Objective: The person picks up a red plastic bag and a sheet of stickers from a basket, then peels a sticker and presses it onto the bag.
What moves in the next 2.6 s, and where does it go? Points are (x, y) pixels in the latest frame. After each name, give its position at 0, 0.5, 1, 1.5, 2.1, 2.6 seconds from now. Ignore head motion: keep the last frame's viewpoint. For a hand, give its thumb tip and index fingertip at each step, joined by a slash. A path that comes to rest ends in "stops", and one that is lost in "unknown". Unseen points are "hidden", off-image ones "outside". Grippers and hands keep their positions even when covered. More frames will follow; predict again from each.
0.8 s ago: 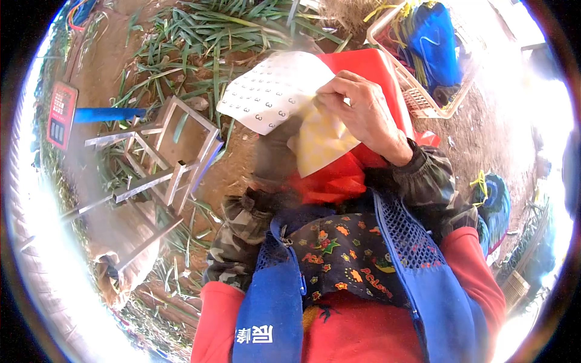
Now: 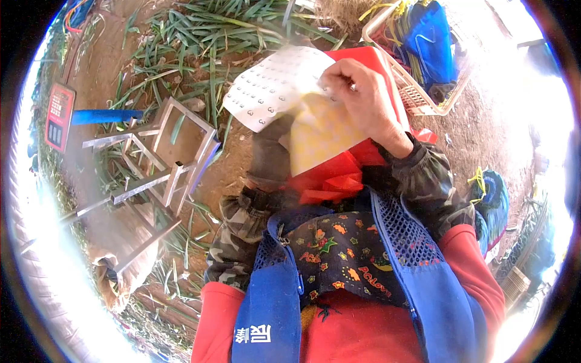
white and yellow sticker sheet: (292, 102) (261, 99) (240, 106) (199, 114) (235, 91) (290, 93)
red plastic bag: (350, 141) (350, 141) (350, 141) (324, 124) (361, 99) (423, 164)
small round number sticker: (326, 89) (316, 100) (306, 111) (297, 122) (347, 52) hidden
left hand: (298, 120)/(297, 101) (247, 116)/(251, 104) (227, 125)/(230, 120) (187, 137)/(190, 122) (207, 113)/(217, 107) (252, 107)/(258, 102)
right hand: (331, 79)/(331, 74) (320, 86)/(323, 81) (301, 131)/(303, 113) (319, 194)/(312, 160) (462, 92)/(460, 86) (432, 169)/(431, 168)

